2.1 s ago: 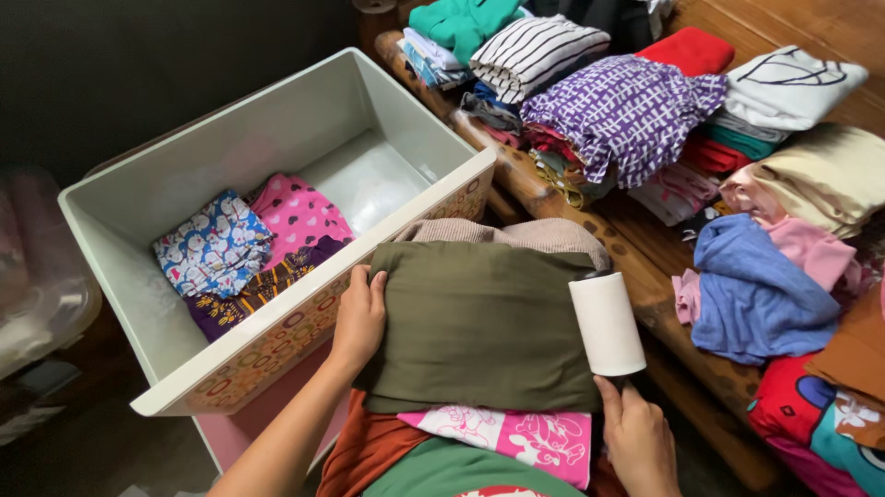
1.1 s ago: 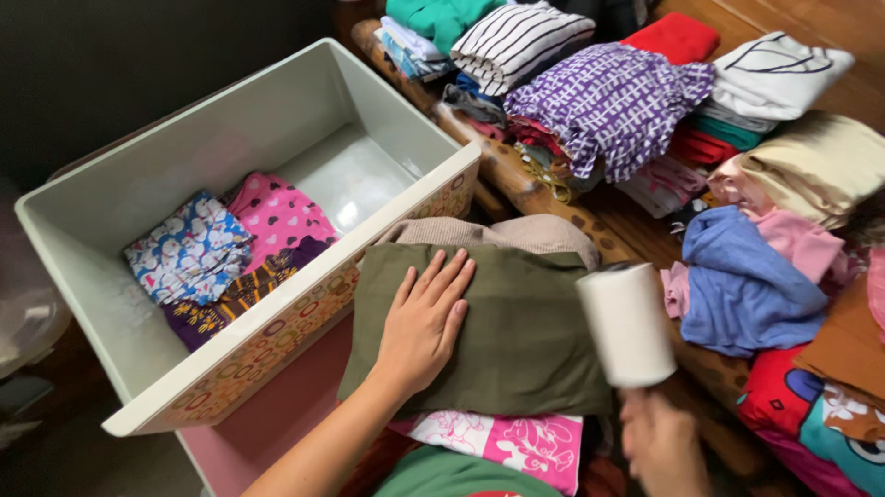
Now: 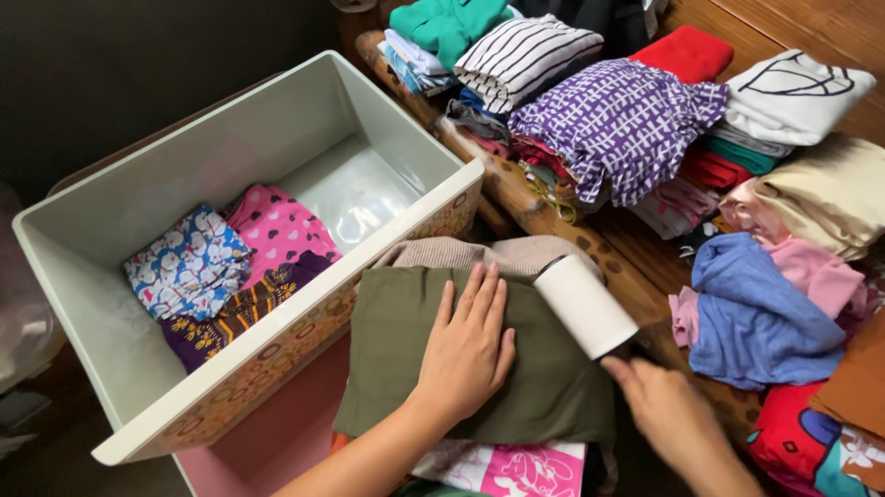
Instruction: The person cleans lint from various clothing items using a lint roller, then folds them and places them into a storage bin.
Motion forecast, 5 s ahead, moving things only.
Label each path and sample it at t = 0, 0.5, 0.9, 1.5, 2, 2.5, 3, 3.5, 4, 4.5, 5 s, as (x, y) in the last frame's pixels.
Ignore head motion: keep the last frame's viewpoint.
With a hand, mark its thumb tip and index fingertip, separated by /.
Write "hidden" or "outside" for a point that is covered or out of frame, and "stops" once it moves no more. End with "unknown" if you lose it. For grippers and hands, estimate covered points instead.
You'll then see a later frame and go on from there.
white lint roller with black handle: (588, 309) (583, 297) (664, 282) (670, 353) (650, 355) (596, 317) (524, 311) (590, 290) (612, 263) (435, 305) (444, 233)
left hand: (509, 333)/(498, 278) (537, 290)/(522, 278) (571, 276)/(557, 266) (579, 245)/(563, 243) (573, 241)/(565, 240) (397, 312)/(413, 285) (373, 335)/(360, 296) (367, 338)/(357, 290) (372, 344)/(371, 291) (373, 318)/(386, 274) (366, 302)/(387, 270)
right hand: (615, 363)/(634, 388) (606, 363)/(613, 397) (662, 359)/(645, 390) (633, 430)/(631, 441) (655, 418)/(649, 448) (619, 378)/(630, 397) (560, 367)/(585, 381) (624, 363)/(629, 376) (635, 319)/(652, 357) (503, 340)/(529, 330) (491, 260)/(522, 257)

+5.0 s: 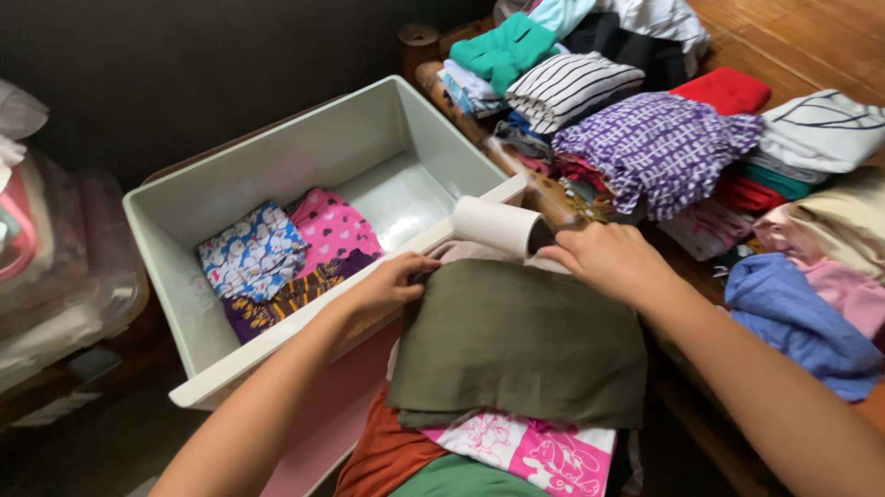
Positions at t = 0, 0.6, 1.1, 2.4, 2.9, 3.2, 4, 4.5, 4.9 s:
white lint roller with black handle: (499, 228) (496, 231) (539, 249) (696, 79) (606, 251) (548, 223) (573, 281) (595, 303) (670, 280)
olive green T-shirt with gold logo: (520, 345) (526, 344) (526, 342) (535, 255) (537, 290) (533, 296) (520, 293) (524, 293) (529, 298)
left hand: (418, 291)/(439, 264) (426, 286)/(441, 273) (423, 285)/(441, 274) (444, 209)/(442, 198) (444, 333)/(451, 324) (436, 352)/(458, 335) (518, 305)/(518, 273) (514, 315)/(500, 263) (511, 316)/(497, 262)
right hand: (543, 254)/(570, 255) (530, 252)/(551, 254) (573, 278)/(593, 284) (692, 212)/(720, 200) (665, 333)/(672, 309) (600, 273)/(603, 273) (607, 330)/(630, 334) (635, 362)/(653, 370) (682, 348)/(695, 369)

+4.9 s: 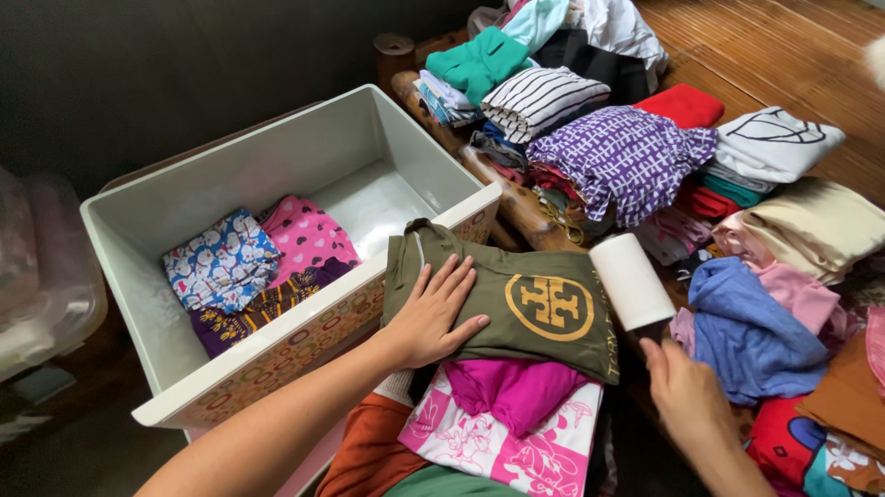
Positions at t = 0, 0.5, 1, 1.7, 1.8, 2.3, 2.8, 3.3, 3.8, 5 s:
white lint roller with black handle: (633, 283) (650, 288) (646, 291) (579, 247) (528, 230) (433, 255) (423, 260) (506, 201) (546, 278) (574, 308)
olive green T-shirt with gold logo: (501, 304) (499, 303) (498, 302) (497, 300) (495, 300) (491, 310) (492, 308) (493, 294) (503, 293) (467, 317)
left hand: (483, 322)/(469, 269) (481, 324)/(467, 270) (481, 324)/(467, 270) (432, 342)/(411, 286) (413, 335)/(397, 290) (392, 344)/(390, 334) (393, 343)/(390, 336) (420, 276)/(407, 266) (467, 261)/(445, 260) (394, 281)/(379, 289)
right hand: (646, 348)/(659, 369) (664, 354)/(665, 375) (663, 352)/(665, 374) (611, 310)/(623, 301) (574, 287)/(584, 275) (482, 263)/(496, 254) (471, 273)/(486, 258) (550, 239)/(544, 269) (582, 313)/(596, 307) (605, 356)/(613, 361)

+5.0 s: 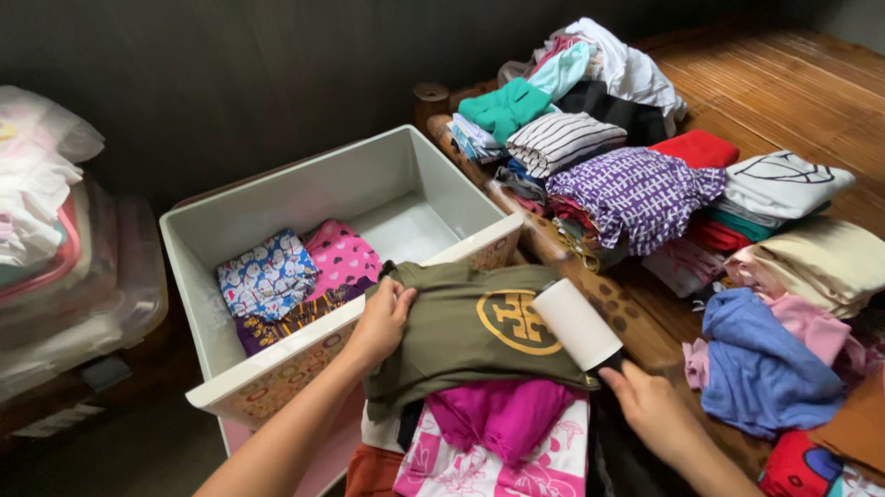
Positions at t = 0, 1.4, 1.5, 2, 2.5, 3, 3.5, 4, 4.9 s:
white lint roller with black handle: (578, 326) (600, 292) (573, 275) (547, 265) (545, 266) (510, 263) (555, 274) (619, 288) (639, 286)
left hand: (412, 291)/(398, 298) (438, 335)/(415, 302) (441, 339)/(428, 313) (443, 343)/(432, 320) (436, 278)/(428, 274) (423, 274)/(419, 262) (421, 272)/(418, 259) (416, 265)/(412, 266) (476, 245)/(470, 224)
right hand: (606, 372)/(615, 380) (620, 341)/(633, 360) (599, 324)/(612, 343) (565, 298)/(582, 314) (555, 288)/(578, 298) (525, 284)/(546, 295) (575, 306)/(593, 318) (646, 323)/(662, 323) (597, 259)/(591, 250)

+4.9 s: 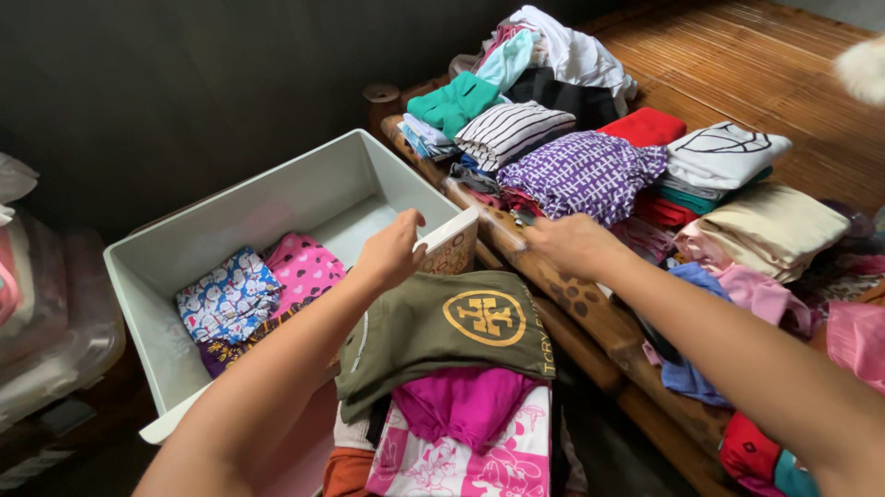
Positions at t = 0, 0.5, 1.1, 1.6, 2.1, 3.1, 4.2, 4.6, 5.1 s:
left hand: (426, 246)/(419, 225) (388, 253)/(395, 230) (394, 263)/(390, 239) (386, 266)/(382, 255) (382, 247)/(381, 223) (494, 309)/(494, 301) (432, 287)/(439, 280) (432, 287)/(439, 281) (339, 232)/(396, 219)
right hand: (548, 248)/(542, 239) (508, 251)/(476, 226) (519, 257)/(492, 237) (520, 255)/(494, 238) (505, 254)/(486, 235) (484, 273)/(478, 270) (478, 285)/(470, 281) (478, 286)/(470, 281) (550, 230)/(496, 219)

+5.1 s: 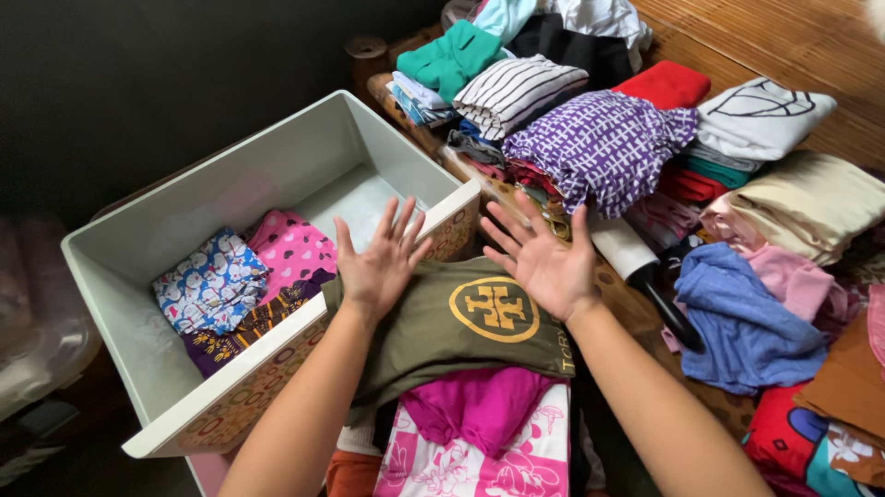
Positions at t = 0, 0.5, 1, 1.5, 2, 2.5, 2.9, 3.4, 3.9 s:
olive green T-shirt with gold logo: (447, 324) (447, 324) (447, 324) (443, 319) (420, 310) (424, 277) (385, 189) (381, 90) (414, 289)
left hand: (335, 219)/(399, 199) (330, 227)/(396, 210) (335, 228)/(400, 211) (552, 383)/(552, 312) (511, 310)/(517, 260) (434, 241)/(376, 186) (359, 81)/(372, 81) (292, 71)/(293, 43) (361, 349)/(364, 329)
right hand: (580, 210)/(514, 196) (580, 224)/(514, 212) (574, 224)/(513, 214) (550, 259)/(545, 254) (525, 225)/(513, 206) (468, 166)/(446, 122) (447, 168)/(428, 150) (465, 83)/(453, 72) (474, 281)/(473, 285)

